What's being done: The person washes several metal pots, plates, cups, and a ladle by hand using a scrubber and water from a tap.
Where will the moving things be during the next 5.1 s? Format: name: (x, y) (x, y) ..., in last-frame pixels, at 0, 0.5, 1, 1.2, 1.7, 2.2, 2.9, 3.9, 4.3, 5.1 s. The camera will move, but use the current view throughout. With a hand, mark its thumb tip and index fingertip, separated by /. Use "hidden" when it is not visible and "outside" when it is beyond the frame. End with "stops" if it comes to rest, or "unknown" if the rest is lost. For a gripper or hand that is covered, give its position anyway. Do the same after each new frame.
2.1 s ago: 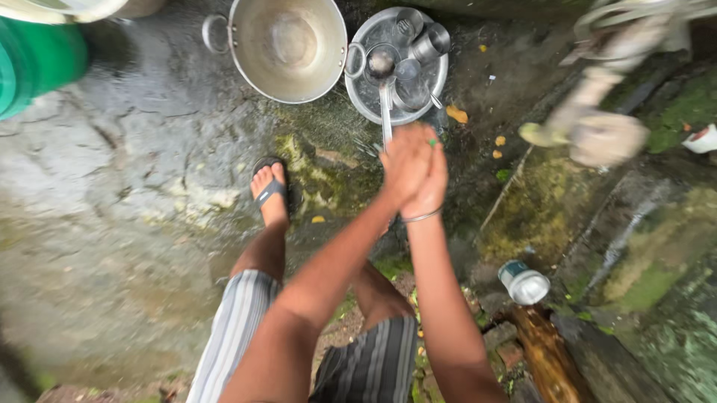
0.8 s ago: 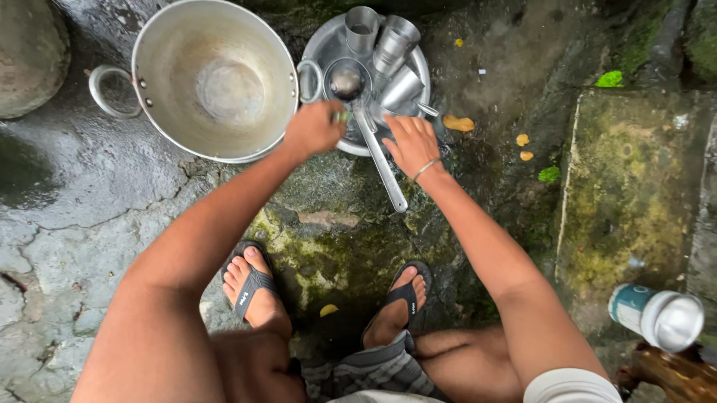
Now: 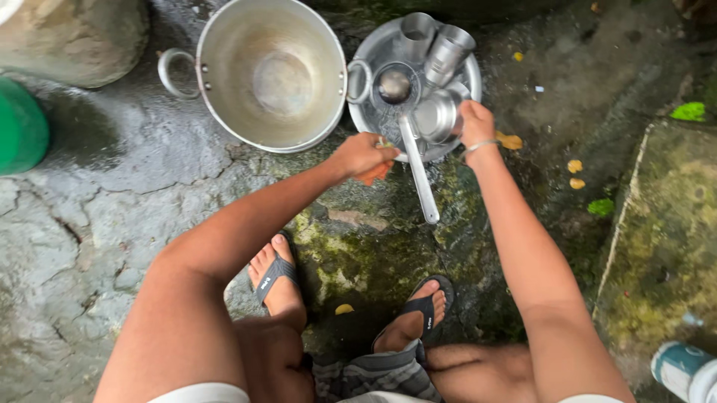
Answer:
green and orange scrubber with steel wool: (379, 162) (221, 110) (234, 147) (234, 158) (225, 147) (212, 139) (144, 165) (242, 157) (298, 96) (464, 90)
large two-handled metal pot: (272, 74) (272, 74) (272, 74) (272, 74) (272, 74) (255, 63) (161, 58) (273, 71) (312, 64) (312, 64)
wide deep steel plate: hidden hidden hidden hidden hidden (336, 110) (302, 91) (483, 90) (464, 125) (433, 124)
left hand: (396, 151)/(387, 159) (235, 106)/(220, 109) (225, 119)/(235, 136) (218, 128)/(233, 141) (223, 121)/(229, 139) (207, 106)/(207, 114) (130, 124)/(142, 139) (240, 123)/(246, 138) (313, 97)/(304, 87) (465, 102)/(470, 71)
right hand: (463, 101)/(453, 108) (352, 147)/(347, 137) (340, 128)/(332, 128) (337, 152)/(330, 153) (335, 120)/(336, 120) (336, 116)/(334, 109) (324, 131)/(332, 129) (533, 137)/(546, 126) (480, 174)/(477, 159) (453, 180)/(462, 147)

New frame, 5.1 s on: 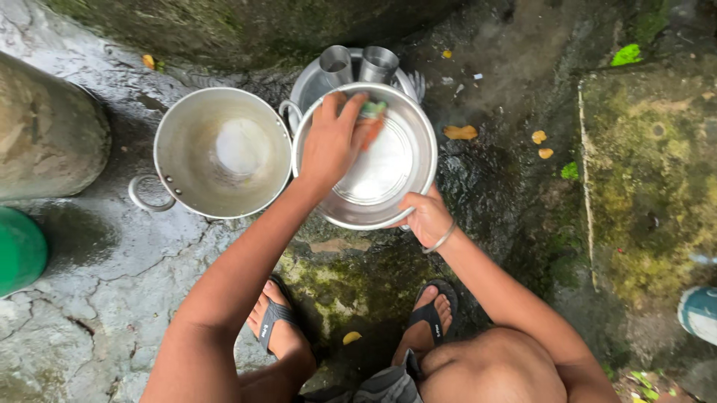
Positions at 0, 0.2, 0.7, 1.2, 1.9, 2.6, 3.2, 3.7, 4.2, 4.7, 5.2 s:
green and orange scrubber with steel wool: (370, 121) (388, 136) (404, 141) (354, 116) (374, 176) (408, 113) (400, 166) (369, 138) (402, 167) (401, 174) (398, 91)
wide deep steel plate: (365, 156) (369, 155) (359, 164) (377, 149) (382, 148) (360, 138) (370, 129) (398, 123) (399, 109) (395, 118) (418, 123)
left hand: (375, 131)/(368, 103) (381, 164)/(394, 136) (389, 164)/(398, 155) (347, 133)/(351, 101) (369, 204)/(388, 191) (389, 135)/(413, 115) (393, 168)/(407, 159) (360, 157)/(382, 138) (397, 170)/(404, 159) (390, 163)/(402, 151) (392, 138)/(405, 115)
right hand: (401, 201)/(403, 165) (402, 203)/(401, 171) (397, 211)/(401, 178) (403, 207)/(416, 161) (411, 207)/(417, 169) (403, 190)/(411, 146) (409, 177)/(405, 144) (425, 177)/(444, 129) (427, 171)/(453, 125) (426, 180)/(458, 128) (450, 173)/(465, 123)

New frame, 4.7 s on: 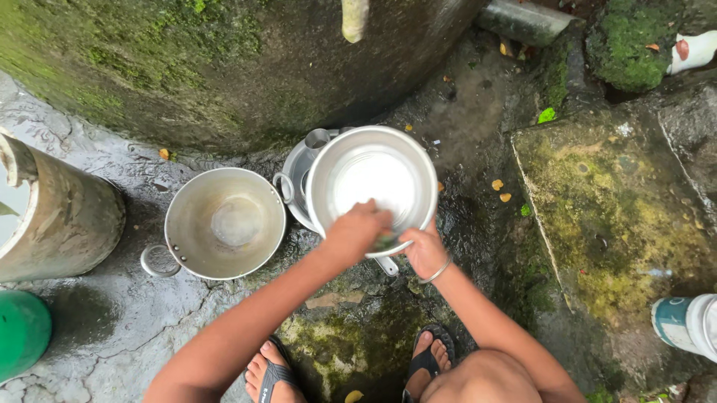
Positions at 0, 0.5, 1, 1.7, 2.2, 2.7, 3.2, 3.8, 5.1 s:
green and orange scrubber with steel wool: (382, 235) (369, 168) (365, 172) (364, 205) (366, 187) (374, 201) (338, 149) (350, 171) (393, 185)
wide deep steel plate: (372, 190) (389, 190) (385, 197) (383, 186) (392, 184) (391, 178) (378, 177) (371, 189) (344, 200)
left hand: (371, 226)/(380, 216) (369, 205)/(377, 185) (370, 186)/(373, 163) (357, 219)/(363, 207) (355, 209)/(372, 175) (370, 197)/(373, 194) (351, 176)/(353, 165) (358, 173)/(354, 158) (382, 204)/(395, 192)
right hand: (406, 238)/(426, 193) (420, 228)/(428, 187) (413, 231)/(434, 189) (411, 231)/(430, 187) (416, 227)/(439, 182) (418, 224)/(441, 180) (409, 224)/(434, 174) (402, 232)/(418, 184) (380, 241)/(399, 188)

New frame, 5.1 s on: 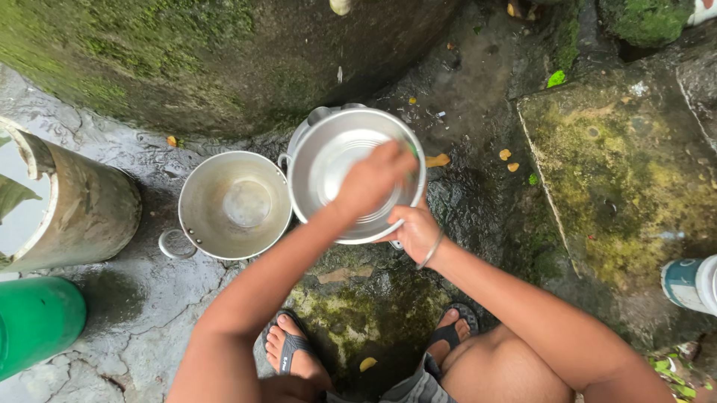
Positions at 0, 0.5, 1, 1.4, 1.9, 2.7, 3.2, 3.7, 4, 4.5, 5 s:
green and orange scrubber with steel wool: (406, 157) (420, 181) (415, 219) (412, 243) (409, 268) (412, 245) (454, 240) (528, 247) (560, 226) (531, 234) (508, 240)
wide deep steel plate: (356, 175) (371, 165) (414, 159) (452, 235) (431, 250) (458, 244) stops
small shiny steel bowl: hidden hidden outside outside outside outside (630, 270) (588, 276) stops
white and teal soap tub: (691, 283) (691, 283) (691, 283) (691, 283) (691, 283) (691, 283) (691, 283) outside outside (643, 226) (592, 216)
left hand: (395, 177)/(408, 164) (405, 197)/(419, 175) (412, 230)/(436, 187) (419, 269)/(425, 271) (408, 291)/(413, 276) (412, 225)/(419, 225) (446, 224)/(457, 221) (527, 235)/(534, 220) (559, 231)/(568, 195) (508, 230)/(526, 217) (506, 235)/(516, 232)
right hand: (394, 215)/(412, 160) (408, 211)/(421, 162) (453, 182)/(443, 153) (460, 262)/(457, 261) (430, 279)/(437, 277) (709, 333)/outside (587, 287)/(611, 282) (711, 351)/outside (651, 308)/(700, 284) (536, 261)/(566, 229) (519, 254)/(549, 226)

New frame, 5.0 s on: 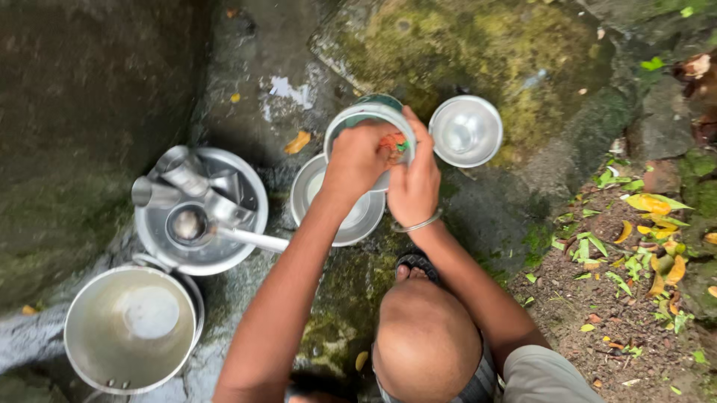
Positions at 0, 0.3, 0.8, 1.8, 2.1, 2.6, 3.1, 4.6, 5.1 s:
green and orange scrubber with steel wool: (392, 147) (378, 151) (353, 158) (431, 172) (404, 165) (370, 155) hidden (356, 196) (345, 195)
small shiny steel bowl: (465, 131) (465, 131) (465, 131) (465, 131) (465, 131) (465, 131) (465, 131) (465, 131) (489, 115)
white and teal soap tub: (370, 138) (364, 144) (382, 148) (433, 175) (389, 182) (367, 179) (365, 191) (552, 124) (552, 124)
left hand: (386, 144)/(394, 133) (367, 143)/(365, 133) (342, 161)/(337, 135) (429, 197)/(425, 170) (392, 178)/(398, 157) (370, 159)/(363, 150) (382, 224)/(374, 204) (330, 193)/(349, 170) (333, 193)/(345, 178)
right hand: (403, 159)/(407, 115) (402, 162)/(404, 119) (413, 161)/(419, 116) (467, 189)/(472, 143) (426, 194)/(425, 151) (399, 193)/(397, 151) (398, 195)/(392, 155) (617, 137)/(629, 140) (470, 145)/(467, 137)

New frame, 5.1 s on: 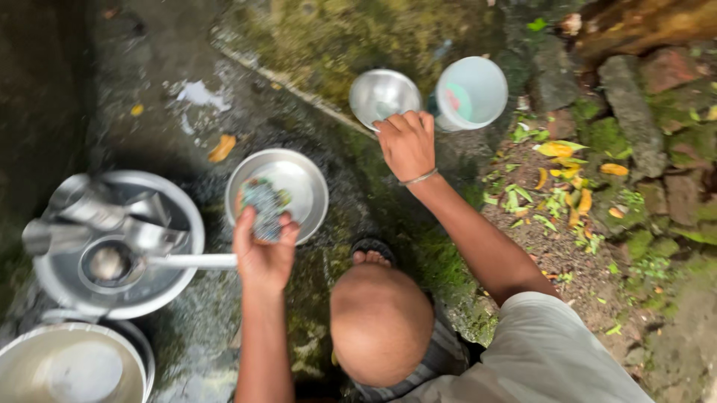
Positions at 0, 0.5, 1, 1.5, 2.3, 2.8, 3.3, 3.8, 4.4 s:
green and orange scrubber with steel wool: (262, 206) (248, 205) (241, 211) (194, 191) (217, 208) (221, 199) (120, 192) (77, 228) outside
wide deep steel plate: (277, 197) (277, 197) (288, 189) (260, 130) (206, 173) (193, 210) (189, 214) (156, 220) outside
small shiny steel bowl: (384, 101) (456, 84) (434, 110) stops
left hand: (248, 207)/(259, 189) (226, 202)/(231, 186) (218, 213)/(217, 198) (201, 202)/(167, 182) (211, 223)/(208, 206) (209, 237)/(208, 203) (153, 217)/(142, 205) (114, 261)/(78, 241) unknown
right hand: (379, 132)/(375, 124) (440, 116)/(450, 98) (327, 180)/(339, 159) (317, 141)/(318, 125) (278, 204)/(269, 139) (261, 223)/(237, 167) (262, 227)/(235, 169) (223, 223)/(189, 186) (82, 258)/(58, 261)

